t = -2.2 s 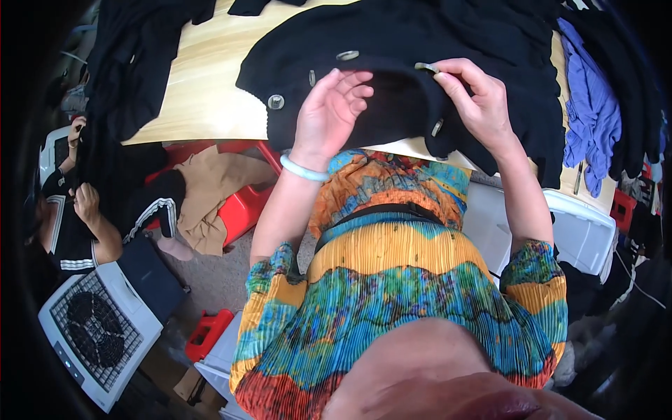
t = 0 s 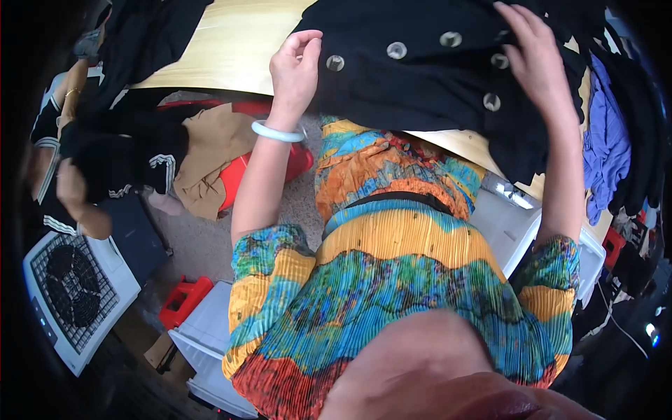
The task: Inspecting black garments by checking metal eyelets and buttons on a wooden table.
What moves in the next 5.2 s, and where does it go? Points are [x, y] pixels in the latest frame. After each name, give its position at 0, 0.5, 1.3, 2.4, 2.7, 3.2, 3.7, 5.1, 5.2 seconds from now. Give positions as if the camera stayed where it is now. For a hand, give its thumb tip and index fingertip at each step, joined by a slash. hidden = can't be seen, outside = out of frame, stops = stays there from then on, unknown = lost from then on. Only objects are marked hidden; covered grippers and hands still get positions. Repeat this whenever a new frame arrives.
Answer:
black garment with large round buttons: [436, 58] [455, 69] [461, 51] [464, 61] [463, 68] [463, 68] [469, 60] [479, 69] [483, 74]
left hand: [323, 38]/[327, 32] [394, 49]/[380, 37] [408, 54]/[396, 56] [392, 64]/[397, 51] [397, 66]/[401, 58] [403, 62]/[404, 53] [434, 62]/[418, 46] [432, 69]/[440, 56] [436, 72]/[442, 58]
right hand: [510, 41]/[495, 10] [387, 88]/[395, 81] [419, 74]/[415, 64] [426, 73]/[420, 62] [419, 70]/[416, 63] [451, 96]/[448, 84] [451, 85]/[445, 75] [450, 79]/[445, 73] [456, 83]/[449, 83]

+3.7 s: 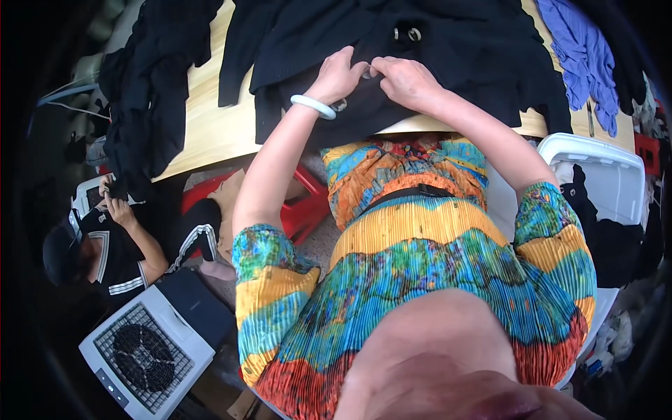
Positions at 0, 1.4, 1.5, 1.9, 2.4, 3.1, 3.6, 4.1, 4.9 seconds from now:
black garment with large round buttons: [394, 47] [399, 50] [399, 52] [419, 56] [423, 57] [423, 49] [424, 49] [423, 51] [428, 35]
left hand: [368, 66]/[351, 60] [362, 74]/[364, 59] [359, 75]/[360, 61] [387, 66]/[371, 47] [384, 59]/[378, 54] [403, 45]/[398, 54] [409, 70]/[395, 56] [401, 64]/[394, 54] [397, 63]/[394, 60]
right hand: [388, 77]/[379, 72] [377, 74]/[373, 71] [377, 75]/[376, 78] [431, 91]/[435, 82] [422, 83]/[424, 77] [427, 61]/[418, 43] [422, 66]/[418, 51] [419, 69]/[421, 60] [425, 72]/[424, 68]

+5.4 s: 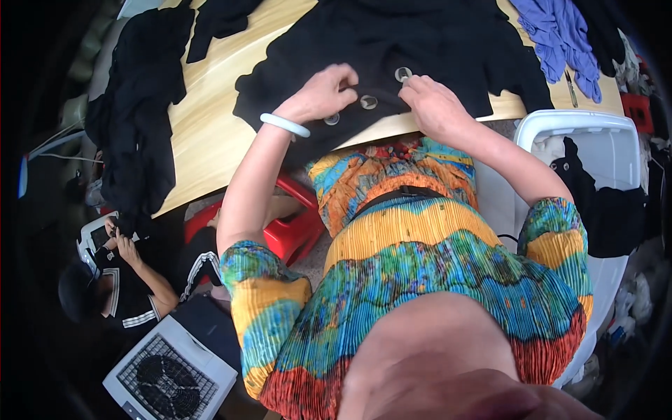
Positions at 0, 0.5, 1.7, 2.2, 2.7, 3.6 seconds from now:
black garment with large round buttons: [386, 55] [398, 56] [399, 50] [400, 50] [399, 56] [417, 38]
left hand: [353, 92]/[353, 78] [407, 17]/[401, 26] [411, 40]/[390, 44] [406, 62]/[393, 57] [403, 63]/[387, 58] [436, 31]/[417, 25]
right hand: [416, 102]/[409, 97] [415, 95]/[414, 83] [424, 61]/[419, 46] [426, 63]/[427, 58] [423, 56]/[422, 58] [460, 49]/[454, 39]

